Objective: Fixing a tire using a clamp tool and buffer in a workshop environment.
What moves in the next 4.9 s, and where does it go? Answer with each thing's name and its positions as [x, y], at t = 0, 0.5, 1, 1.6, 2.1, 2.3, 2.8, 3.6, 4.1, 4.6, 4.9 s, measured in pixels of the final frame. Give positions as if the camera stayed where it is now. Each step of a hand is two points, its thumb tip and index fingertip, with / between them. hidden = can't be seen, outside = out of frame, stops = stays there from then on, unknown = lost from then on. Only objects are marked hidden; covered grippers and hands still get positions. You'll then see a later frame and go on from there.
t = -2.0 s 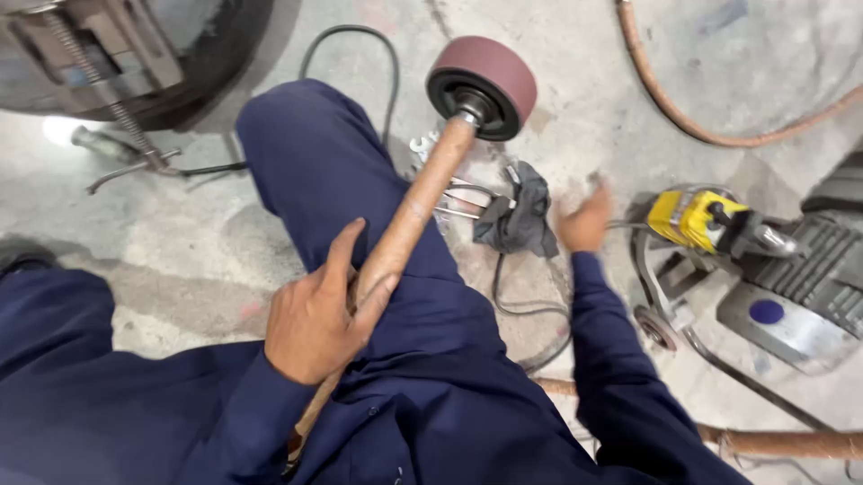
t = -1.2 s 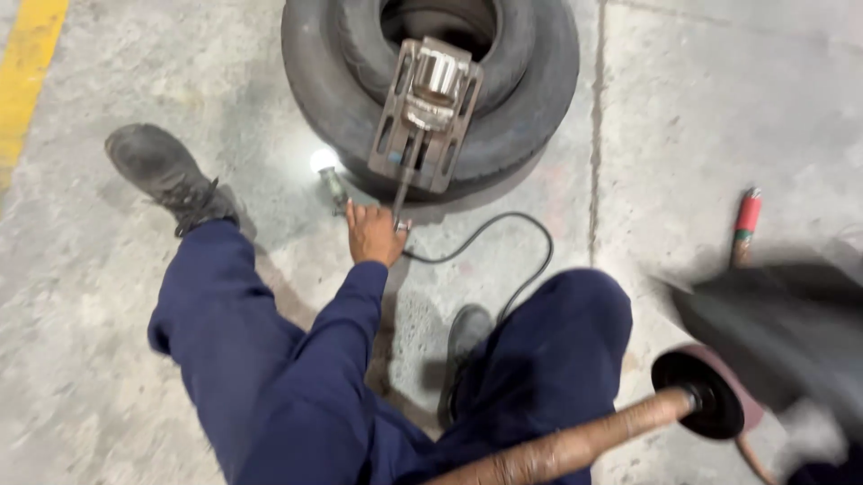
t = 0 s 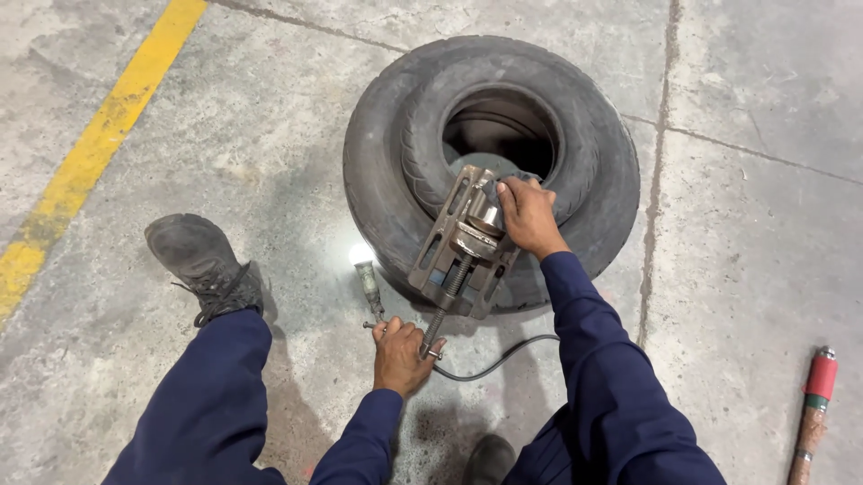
dark grey rag: [518, 186] [521, 180] [501, 179] [482, 196] [475, 195] [469, 191] [470, 186] [525, 181] [485, 181] [521, 167] [482, 176]
steel screw vise: [468, 245] [482, 240] [465, 235] [436, 233] [437, 230] [439, 228] [444, 228] [467, 240] [458, 240] [457, 235] [445, 229]
left hand: [442, 340]/[421, 346] [452, 341]/[438, 351] [468, 350]/[454, 359] [436, 326]/[455, 346] [434, 325]/[455, 347] [437, 325]/[458, 347] [422, 327]/[463, 345] [440, 337]/[429, 330] [430, 320]/[441, 334] [418, 323]/[434, 328] [414, 317]/[430, 321]
right hand: [500, 187]/[499, 189] [506, 178]/[506, 178] [511, 180]/[513, 179] [499, 175]/[506, 175] [490, 183]/[497, 180] [494, 189]/[493, 185] [485, 184]/[492, 181] [544, 155]/[546, 160] [499, 186]/[509, 189] [548, 147]/[547, 155] [497, 186]/[501, 175]

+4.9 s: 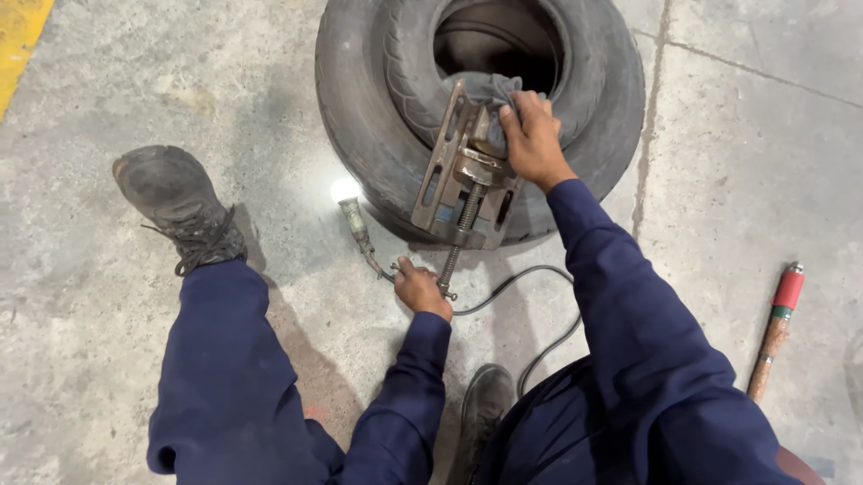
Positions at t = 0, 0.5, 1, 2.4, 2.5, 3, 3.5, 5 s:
flexible-shaft buffer with maroon sanding drum: hidden hidden hidden [642, 462] [642, 462] [642, 462] [642, 462] [512, 224]
dark grey rag: [502, 101] [498, 114] [517, 118] outside outside outside outside hidden
steel screw vise: [471, 168] [471, 178] [485, 182] [467, 146] [475, 141] [452, 187] stops
left hand: [404, 262]/[420, 264] [391, 261]/[412, 268] [380, 263]/[408, 275] [421, 231]/[438, 245] [412, 224]/[439, 250] [409, 252]/[395, 269] [427, 319]/[414, 317] [499, 323]/[493, 276]
right hand: [502, 114]/[504, 101] [502, 114]/[500, 104] [513, 124]/[514, 111] outside outside outside outside [525, 198]/[509, 207]

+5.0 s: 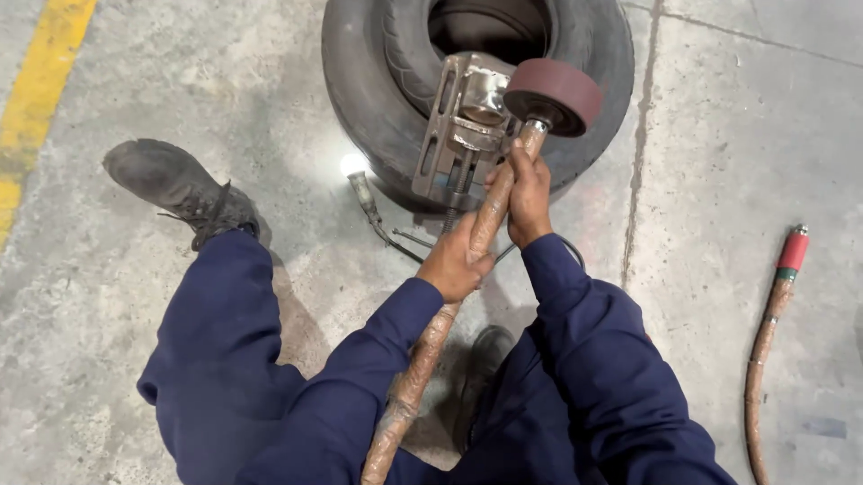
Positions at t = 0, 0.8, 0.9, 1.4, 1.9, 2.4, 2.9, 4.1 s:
flexible-shaft buffer with maroon sanding drum: [510, 172] [421, 162] [412, 168] [482, 174] [439, 173] [409, 170] [465, 180] [471, 191]
left hand: [492, 260]/[489, 218] [424, 245]/[410, 208] [417, 244]/[405, 211] [455, 250]/[449, 213] [433, 251]/[422, 215] [414, 247]/[402, 213] [442, 258]/[436, 218] [445, 267]/[437, 227]
right hand: [518, 141]/[505, 154] [413, 135]/[414, 144] [402, 138]/[404, 149] [478, 141]/[471, 153] [432, 142]/[431, 152] [398, 143]/[401, 152] [459, 151]/[455, 164] [461, 163]/[457, 174]

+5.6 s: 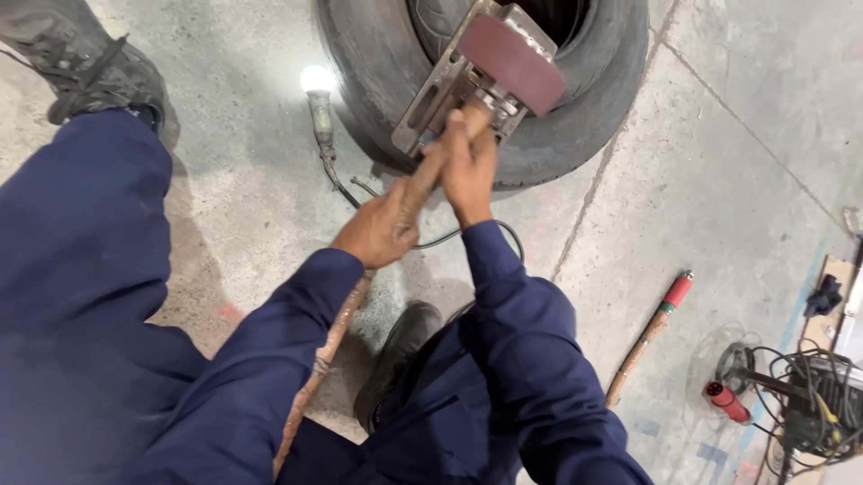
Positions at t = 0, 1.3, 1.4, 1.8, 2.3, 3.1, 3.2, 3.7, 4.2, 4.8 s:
flexible-shaft buffer with maroon sanding drum: [444, 151] [442, 131] [431, 129] [472, 150] [517, 162] [466, 136] [489, 150] [482, 146] [453, 126] [496, 149]
left hand: [415, 229]/[411, 179] [412, 229]/[406, 183] [405, 224]/[396, 180] [433, 237]/[428, 191] [474, 245]/[475, 196] [439, 228]/[433, 189] [453, 235]/[451, 191] [447, 234]/[442, 187] [423, 221]/[416, 173] [448, 234]/[440, 174]
right hand: [458, 114]/[452, 124] [456, 96]/[443, 112] [442, 85]/[431, 103] [493, 115]/[478, 126] [540, 129]/[515, 144] [484, 104]/[468, 104] [513, 120]/[495, 117] [505, 109]/[486, 119] [470, 90]/[456, 97] [519, 118]/[500, 124]

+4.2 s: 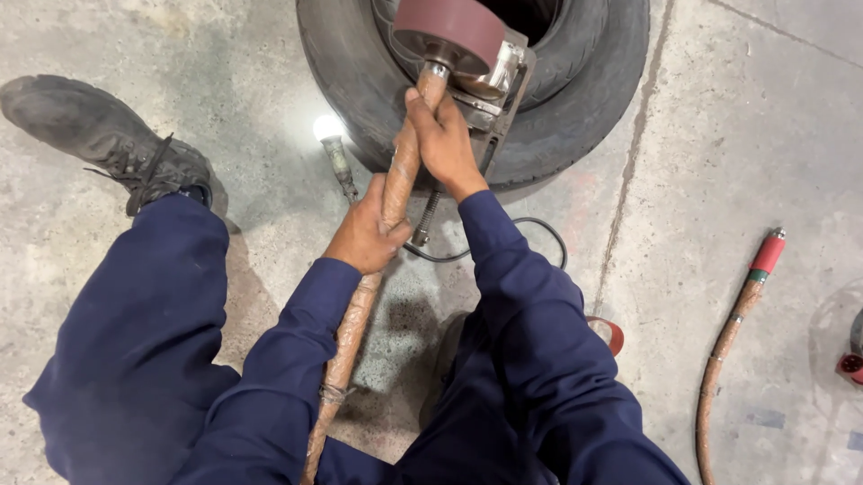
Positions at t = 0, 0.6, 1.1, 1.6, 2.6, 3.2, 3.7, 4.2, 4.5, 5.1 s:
flexible-shaft buffer with maroon sanding drum: [413, 129] [462, 139] [444, 146] [419, 137] [461, 140] [398, 125] [483, 145] [397, 124] [445, 135] [476, 131]
left hand: [408, 224]/[394, 181] [437, 231]/[419, 176] [424, 238]/[414, 192] [413, 232]/[402, 190] [444, 234]/[436, 193] [399, 221]/[388, 183] [455, 237]/[446, 193] [402, 221]/[387, 186] [434, 231]/[421, 188] [459, 229]/[447, 182]
right hand: [412, 92]/[410, 102] [469, 104]/[460, 115] [450, 109]/[442, 128] [422, 105]/[422, 115] [470, 108]/[460, 116] [403, 85]/[399, 99] [495, 108]/[480, 118] [398, 85]/[396, 100] [457, 95]/[449, 102] [489, 93]/[476, 99]

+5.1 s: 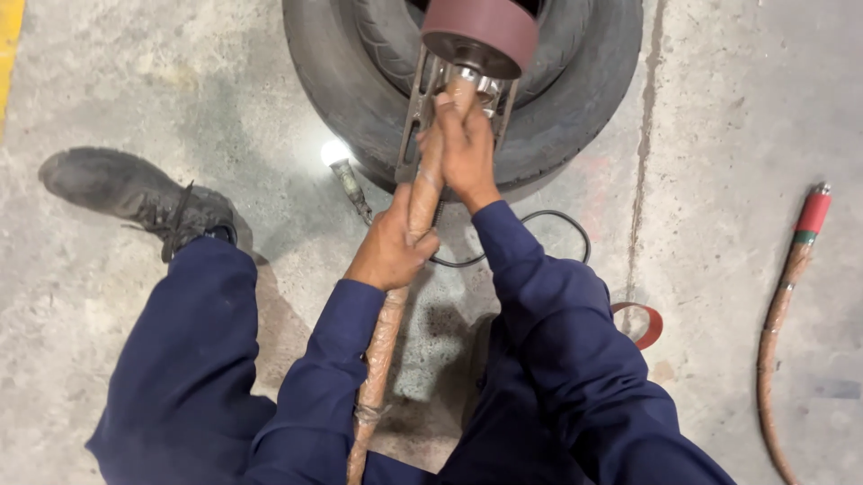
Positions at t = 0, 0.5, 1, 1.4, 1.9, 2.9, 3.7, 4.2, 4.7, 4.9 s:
flexible-shaft buffer with maroon sanding drum: [440, 137] [388, 139] [439, 144] [477, 143] [420, 129] [453, 155] [365, 146] [400, 151] [401, 154] [373, 153]
left hand: [438, 238]/[421, 192] [399, 234]/[387, 203] [434, 244]/[421, 199] [463, 239]/[452, 190] [419, 231]/[410, 193] [431, 247]/[423, 200] [376, 236]/[359, 197] [393, 244]/[378, 204] [393, 247]/[380, 208] [373, 242]/[362, 204]
right hand: [445, 98]/[436, 104] [381, 101]/[385, 111] [427, 122]/[439, 107] [469, 116]/[475, 109] [407, 108]/[419, 92] [444, 131]/[453, 127] [346, 122]/[364, 113] [387, 127]/[398, 119] [389, 130]/[397, 126] [358, 129]/[370, 125]

